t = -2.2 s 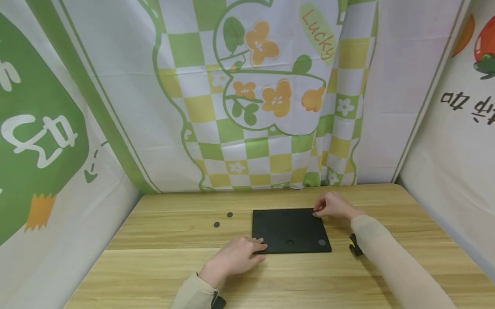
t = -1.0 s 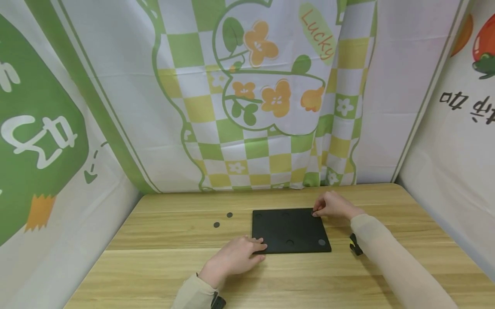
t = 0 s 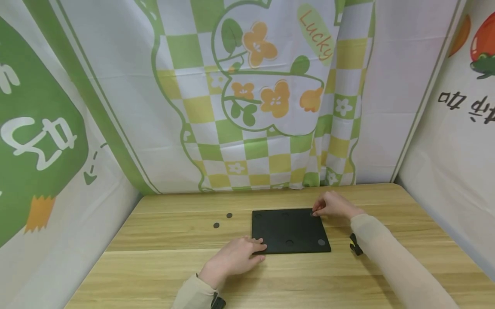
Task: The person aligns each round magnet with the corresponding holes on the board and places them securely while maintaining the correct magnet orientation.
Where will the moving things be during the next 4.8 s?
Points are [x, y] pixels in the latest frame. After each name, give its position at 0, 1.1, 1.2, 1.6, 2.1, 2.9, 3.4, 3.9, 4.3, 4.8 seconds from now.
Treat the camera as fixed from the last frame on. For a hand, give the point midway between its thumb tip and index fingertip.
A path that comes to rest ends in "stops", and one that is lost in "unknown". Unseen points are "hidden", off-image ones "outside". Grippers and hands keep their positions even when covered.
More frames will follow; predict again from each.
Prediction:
right hand: [306, 212] [311, 211] [313, 211] [318, 211] [323, 212] [331, 211] [335, 209] [339, 208] [342, 208] [345, 208]

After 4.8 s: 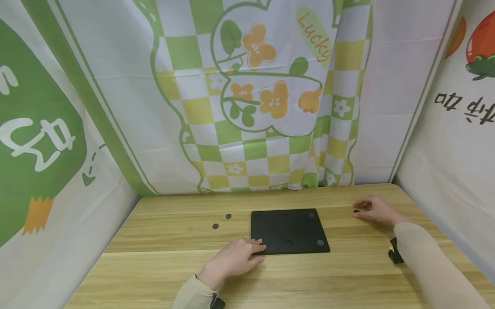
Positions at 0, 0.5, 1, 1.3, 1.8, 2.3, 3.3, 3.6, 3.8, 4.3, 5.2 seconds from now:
round dark gray magnet: [357, 211] [357, 211] [357, 211] [357, 211] [356, 212] [356, 212] [356, 211] [356, 211] [355, 211] [355, 210] [346, 208]

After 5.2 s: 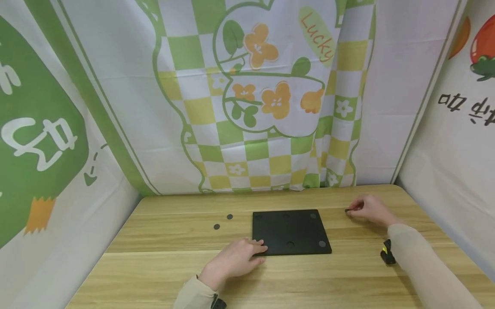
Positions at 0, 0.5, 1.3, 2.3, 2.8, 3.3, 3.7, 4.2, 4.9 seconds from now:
round dark gray magnet: [348, 209] [340, 210] [327, 210] [320, 210] [317, 210] [313, 211] [310, 211] [306, 212] [300, 213]
right hand: [339, 210] [332, 209] [321, 210] [313, 210] [308, 211] [304, 211] [301, 211] [298, 212] [292, 213]

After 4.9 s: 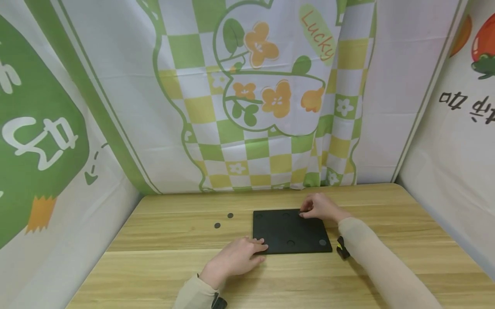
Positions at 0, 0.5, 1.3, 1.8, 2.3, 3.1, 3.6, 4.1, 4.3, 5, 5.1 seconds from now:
round dark gray magnet: [301, 212] [298, 214] [294, 214] [293, 214] [290, 214] [287, 214] stops
right hand: [293, 212] [290, 213] [286, 212] [284, 212] [283, 212] stops

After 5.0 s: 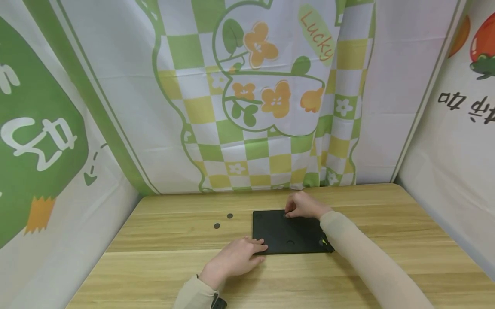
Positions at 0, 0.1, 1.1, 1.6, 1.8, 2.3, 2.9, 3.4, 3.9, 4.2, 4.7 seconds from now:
right hand: [278, 213] [279, 213] [287, 211] [296, 217] [297, 218] [301, 223] [304, 232] [305, 239] [304, 244] stops

